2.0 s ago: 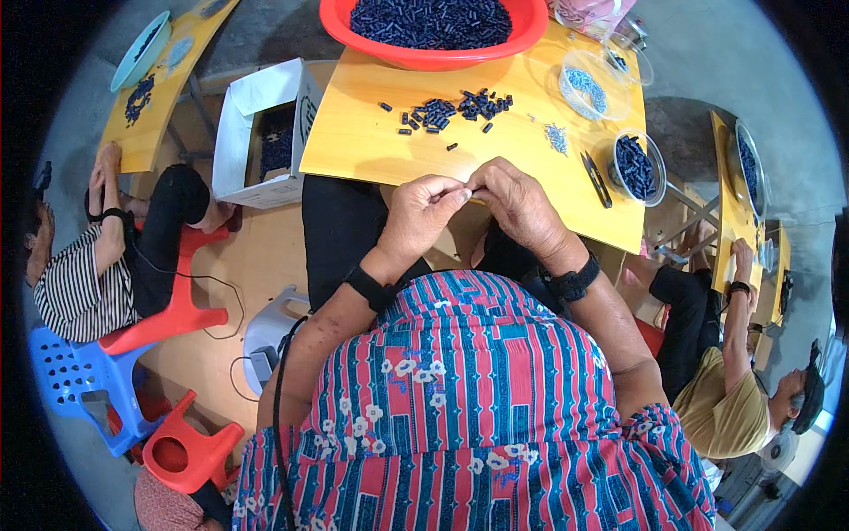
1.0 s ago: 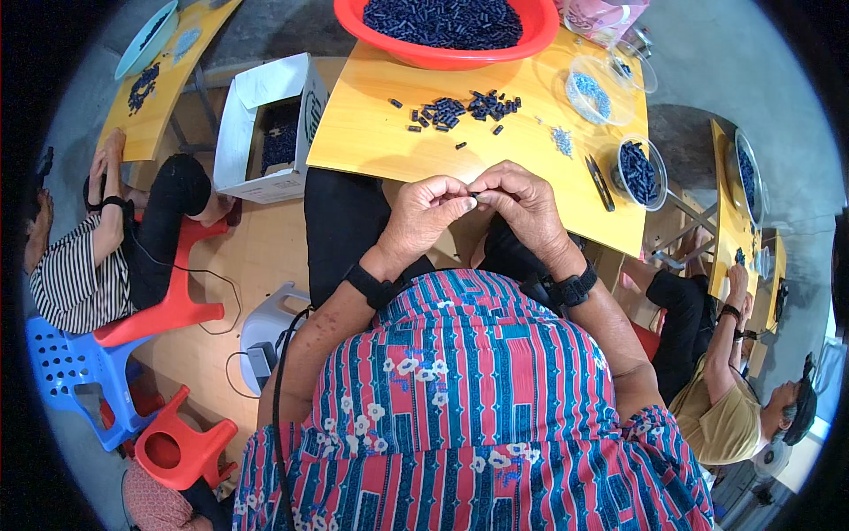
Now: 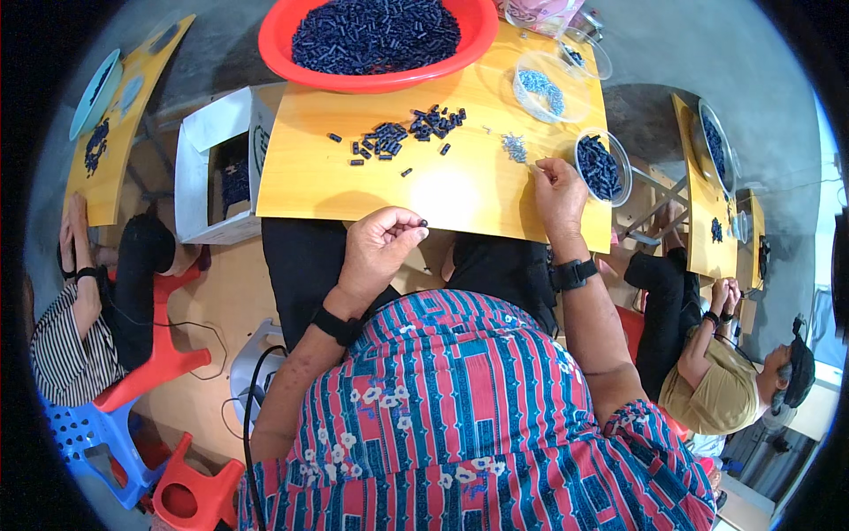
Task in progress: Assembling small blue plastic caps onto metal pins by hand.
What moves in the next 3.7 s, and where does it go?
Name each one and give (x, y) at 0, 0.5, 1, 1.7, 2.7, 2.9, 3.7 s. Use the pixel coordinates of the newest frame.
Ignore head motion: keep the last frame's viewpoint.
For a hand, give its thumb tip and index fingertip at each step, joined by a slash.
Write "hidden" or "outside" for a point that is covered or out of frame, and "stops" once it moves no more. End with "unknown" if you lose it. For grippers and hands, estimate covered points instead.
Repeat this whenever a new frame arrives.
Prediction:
right hand: (537, 172)/(540, 167) (533, 166)/(533, 167) (532, 173)/(533, 173) (445, 216)/(443, 208) (442, 227)/(435, 220) (437, 230)/(429, 225) (425, 188)/(407, 173)

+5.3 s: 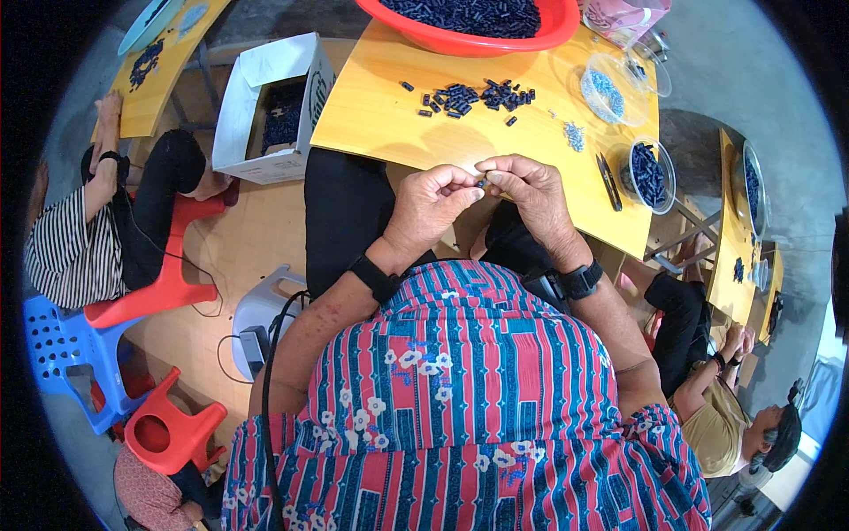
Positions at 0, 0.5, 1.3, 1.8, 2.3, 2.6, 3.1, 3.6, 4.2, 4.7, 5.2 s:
dark blue plastic cap: (478, 185) (478, 184) (474, 182) (480, 181) (492, 174) hidden hidden hidden (492, 182) (502, 179) (652, 168)
short dark blue plastic cap: (484, 182) (483, 181) (476, 181) (480, 180) (494, 171) hidden hidden hidden (496, 180) (509, 172) (653, 163)
left hand: (476, 192)/(477, 188) (477, 193)/(476, 187) (473, 190)/(473, 187) (474, 189)/(477, 183) (486, 182)/(484, 175) (487, 188)/(485, 177) (493, 207)/(482, 168) (494, 226)/(485, 186) (486, 191)/(482, 188) (479, 184)/(483, 182) (470, 188)/(476, 183)
right hand: (490, 177)/(480, 169) (489, 177)/(479, 170) (483, 181)/(477, 173) (488, 184)/(477, 172) (511, 172)/(499, 156) (469, 148)/(462, 121) (423, 211)/(421, 148) (425, 222)/(425, 162) (497, 196)/(491, 165) (510, 189)/(510, 165) (645, 178)/(654, 162)

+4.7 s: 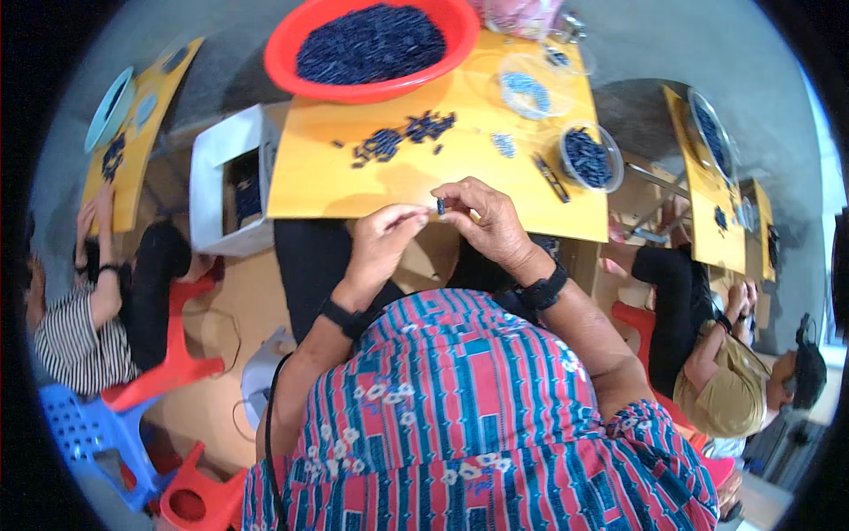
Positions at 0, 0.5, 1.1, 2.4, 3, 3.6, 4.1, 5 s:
dark blue plastic cap: (440, 208) (596, 150) hidden hidden hidden hidden hidden hidden
short dark blue plastic cap: (440, 202) (594, 146) hidden hidden hidden hidden hidden hidden
dark blue plastic cap: (438, 149) (438, 149) (437, 151) (413, 221) (416, 224) (423, 221) stops
left hand: (422, 218)/(427, 214) (416, 223)/(422, 217) (416, 227)/(423, 224) (417, 225)/(420, 221) (420, 233)/(421, 228) (423, 230)/(423, 227) stops
right hand: (451, 215)/(445, 193) (592, 162)/(596, 143) (453, 158)/(442, 151) (429, 218)/(420, 206) (429, 223)/(423, 216) (509, 173)/(511, 165) (507, 171)/(507, 158) (498, 176)/(497, 169)

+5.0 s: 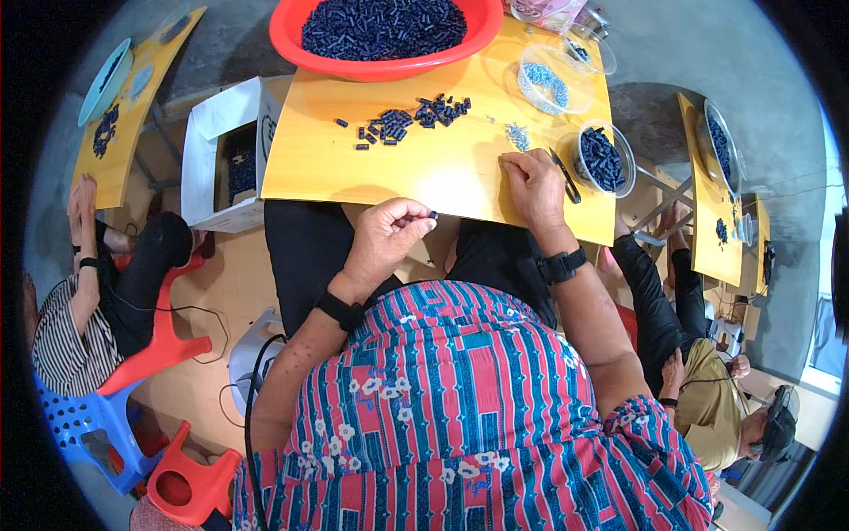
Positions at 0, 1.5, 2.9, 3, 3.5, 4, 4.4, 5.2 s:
dark blue plastic cap: (432, 215) (437, 218) (424, 208) (421, 206) (425, 212) (431, 216) (431, 213) (420, 199)
short dark blue plastic cap: hidden hidden hidden hidden hidden (435, 127) (441, 155) (431, 178)
tiny metal pin: (501, 159) (438, 218) hidden hidden hidden hidden hidden hidden
left hand: (431, 224)/(431, 220) (432, 225)/(434, 222) (423, 217)/(426, 218) (423, 217)/(424, 214) (422, 221)/(424, 216) (427, 226)/(428, 220) (427, 223)/(426, 218) (420, 206)/(419, 203)
right hand: (507, 168)/(506, 161) (446, 214)/(445, 208) (439, 217)/(424, 209) (437, 220)/(424, 208) (446, 168)/(442, 163) (450, 137)/(445, 135) (449, 161)/(447, 154) (436, 199)/(435, 193)

